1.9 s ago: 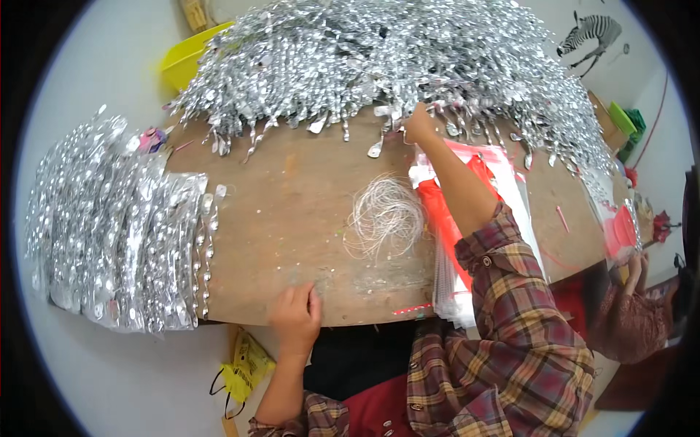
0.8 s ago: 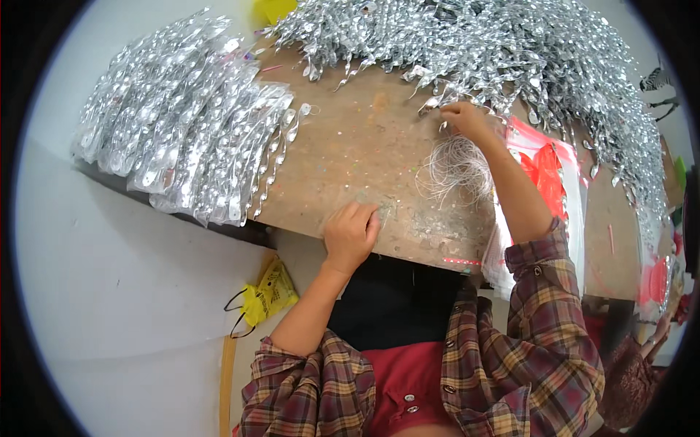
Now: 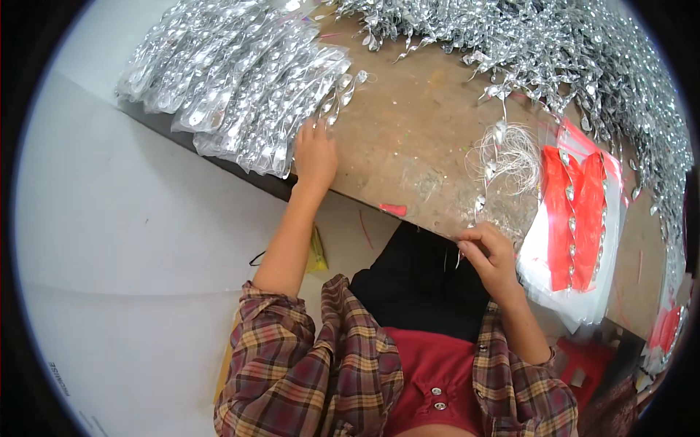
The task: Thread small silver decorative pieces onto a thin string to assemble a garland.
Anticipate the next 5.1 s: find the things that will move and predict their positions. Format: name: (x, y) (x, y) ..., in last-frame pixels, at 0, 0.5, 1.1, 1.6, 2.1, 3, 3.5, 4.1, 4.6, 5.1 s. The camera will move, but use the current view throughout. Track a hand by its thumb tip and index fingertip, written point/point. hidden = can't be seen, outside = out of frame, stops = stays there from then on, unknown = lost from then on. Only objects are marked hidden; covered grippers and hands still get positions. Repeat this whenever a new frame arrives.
twisted silver spiral strip: (320, 118) (330, 117) (410, 135) (383, 143) (357, 152) stops
twisted silver spiral strip with string loop: (331, 118) (337, 124) (416, 142) (390, 150) (366, 158) stops
twisted silver spiral strip: (491, 169) (492, 175) (486, 170) (437, 174) (337, 197) (312, 198) (418, 224) (435, 225) (440, 221) (451, 233)
thin white string: hidden hidden hidden hidden hidden hidden hidden (485, 193) (498, 200) (492, 205)
left hand: (331, 139)/(321, 124) (325, 148)/(322, 145) (408, 170)/(410, 151) (438, 128)/(453, 128) (398, 176)/(385, 161) (345, 181)/(336, 157) (430, 231)/(431, 231) (446, 229)/(451, 218) (447, 226)/(453, 213) (459, 239)/(468, 219)
right hand: (464, 244)/(464, 238) (466, 247)/(466, 241) (468, 247)/(465, 240) (447, 272)/(442, 265) (503, 249)/(500, 243) (521, 187)/(522, 184) (499, 190)/(497, 185) (495, 206)/(494, 201) (497, 222)/(498, 214) (491, 233)/(497, 216)

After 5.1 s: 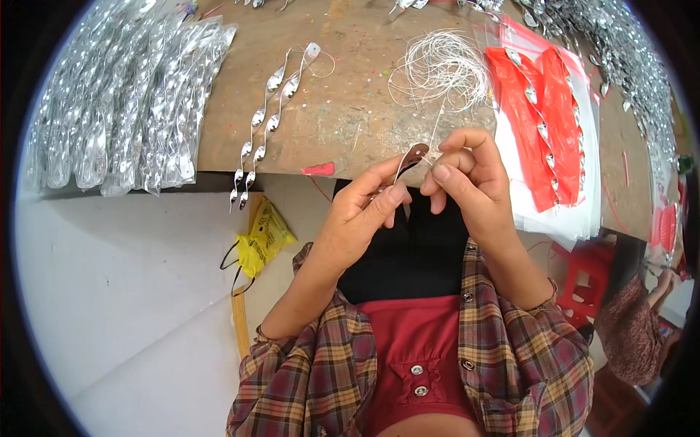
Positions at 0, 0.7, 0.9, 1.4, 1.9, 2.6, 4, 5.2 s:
twisted silver spiral strip: (390, 182) (388, 198) (392, 201) (384, 197) (374, 202) (384, 201) (373, 206) (376, 209)
thin white string: (434, 133) (429, 146) (425, 158) (431, 154) (438, 170) (424, 175) (416, 181) (415, 189)
left hand: (402, 188)/(409, 157) (406, 203)/(411, 169) (404, 182)/(413, 167) (412, 171)/(418, 174) (414, 192)/(419, 180) (385, 193)/(390, 182) (374, 198)/(378, 186) (409, 197)/(408, 194)
right hand: (442, 169)/(445, 146) (436, 177)/(432, 160) (431, 186)/(427, 172) (425, 186)/(420, 180) (457, 155)/(447, 156) (462, 147)/(455, 149) (456, 156)/(453, 158) (428, 187)/(425, 177)

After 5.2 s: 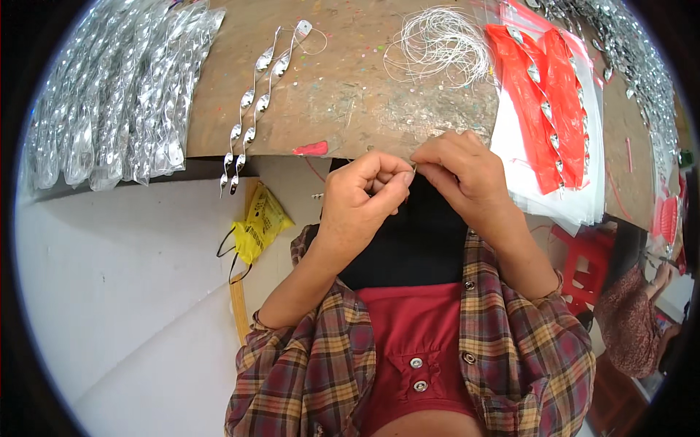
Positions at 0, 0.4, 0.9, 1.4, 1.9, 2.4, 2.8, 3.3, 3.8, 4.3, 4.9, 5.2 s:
twisted silver spiral strip: (244, 105) (244, 105) (244, 105) (244, 105) (244, 105) (244, 105) (244, 105) (244, 105) (244, 105) (244, 105) (240, 111) (245, 122)
twisted silver spiral strip with string loop: (261, 105) (261, 105) (261, 105) (261, 105) (261, 105) (261, 105) (261, 105) (261, 105) (261, 105) (261, 105) (253, 113) (255, 121)
twisted silver spiral strip: (372, 189) (370, 185) (368, 184) (378, 184) (376, 200) (368, 192) (368, 191) (360, 190) (355, 198) (353, 170) (253, 116) (251, 124)
thin white string: (413, 167) (413, 159) (414, 155) (407, 160) (411, 168) (413, 169) (415, 164) (408, 152) (428, 157) (387, 140) (292, 50) (292, 55)
left hand: (407, 176)/(406, 173) (407, 168)/(411, 160) (403, 160)/(409, 154) (402, 168)/(400, 165) (401, 164)/(406, 164) (402, 168)/(404, 167) (404, 171)/(404, 164) (393, 167)/(397, 162) (414, 197)/(429, 179) (372, 160)/(372, 145) (273, 88)/(260, 67) (269, 103)/(258, 91)
right hand: (427, 166)/(423, 155) (427, 158)/(425, 156) (425, 160)/(424, 159) (425, 160)/(424, 150) (428, 163)/(425, 157) (426, 172)/(422, 162) (434, 162)/(435, 156) (424, 171)/(413, 142) (434, 139)/(441, 139) (543, 92)/(536, 91) (502, 116)/(496, 109) (493, 117)/(488, 111)

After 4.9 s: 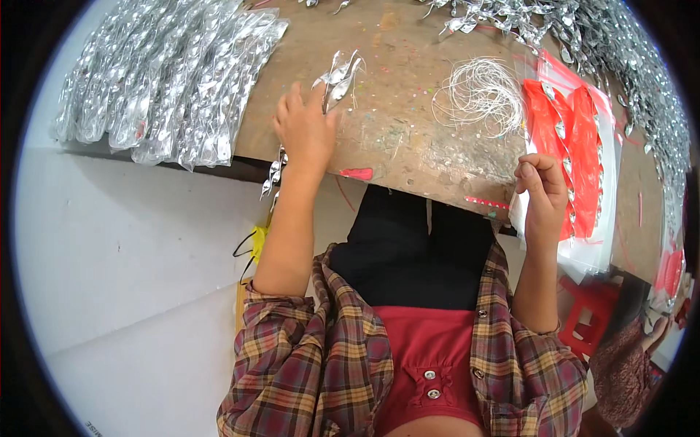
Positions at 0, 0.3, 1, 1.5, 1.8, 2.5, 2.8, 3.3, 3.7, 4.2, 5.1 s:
twisted silver spiral strip: (293, 123) (295, 135) (308, 126) stops
twisted silver spiral strip with string loop: (305, 128) (305, 136) (317, 127) (326, 127) stops
twisted silver spiral strip: hidden hidden (468, 15) (443, 47) (427, 83) (400, 191) (414, 186) (418, 179) (420, 182) (416, 181) (425, 193)
left hand: (326, 108)/(318, 87) (320, 122)/(311, 108) (339, 107)/(322, 101) (396, 100)/(390, 52) (450, 92)/(489, 46) (412, 191)/(417, 186) (427, 188)/(431, 185) (422, 181)/(430, 190) (426, 185)/(429, 199) (421, 185)/(427, 187) (433, 198)/(440, 188)
right hand: (527, 167)/(523, 160) (519, 167)/(515, 161) (453, 51)/(443, 34) (446, 88)/(436, 80) (512, 132)/(511, 115) (495, 138)/(495, 136) (487, 138)/(486, 135) (464, 196)/(466, 190) (487, 143)/(489, 138) (476, 121)/(473, 116) (479, 187)/(479, 175)

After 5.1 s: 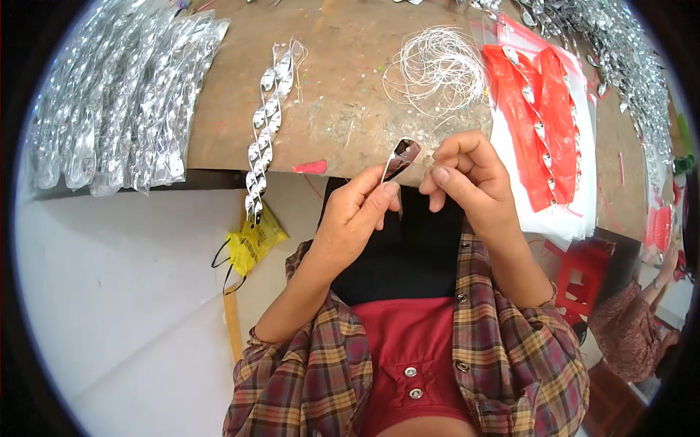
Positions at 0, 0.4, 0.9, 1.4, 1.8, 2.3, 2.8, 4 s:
twisted silver spiral strip: (384, 180) (386, 187) (385, 187) (386, 189) (386, 198) (377, 196) (379, 198) (363, 214)
thin white string: (433, 137) (430, 141) (431, 140) (428, 144) (424, 158) (416, 176) (425, 165) (409, 192)
left hand: (392, 184)/(400, 172) (397, 194)/(401, 172) (396, 194)/(396, 172) (398, 196)/(400, 171) (405, 203)/(406, 173) (406, 177)/(412, 171) (416, 188)/(422, 164) (401, 208)/(408, 195)
right hand: (441, 167)/(440, 153) (438, 173)/(431, 147) (442, 166)/(439, 142) (443, 163)/(440, 140) (435, 168)/(430, 154) (428, 185)/(423, 174) (437, 157)/(429, 156) (425, 174)/(420, 172)

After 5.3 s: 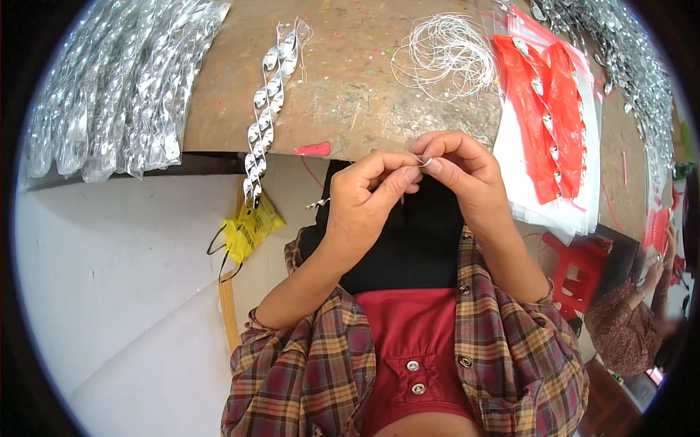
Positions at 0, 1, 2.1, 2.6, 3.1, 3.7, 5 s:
twisted silver spiral strip: (372, 190) (379, 189) (369, 198) (370, 192) (370, 193) (355, 191) (374, 192)
thin white string: (423, 163) (413, 161) (418, 168) (420, 165) (419, 170) (409, 157) (412, 168)
left hand: (410, 174)/(414, 165) (407, 172)/(403, 169) (403, 166)/(408, 165) (410, 169)/(412, 166) (406, 172)/(409, 171) (386, 172)/(390, 169) (403, 178)/(402, 170)
right hand: (432, 163)/(431, 156) (426, 163)/(427, 156) (427, 170)/(428, 162) (433, 168)/(433, 166) (435, 167)/(435, 165) (455, 149)/(452, 144) (427, 170)/(422, 163)

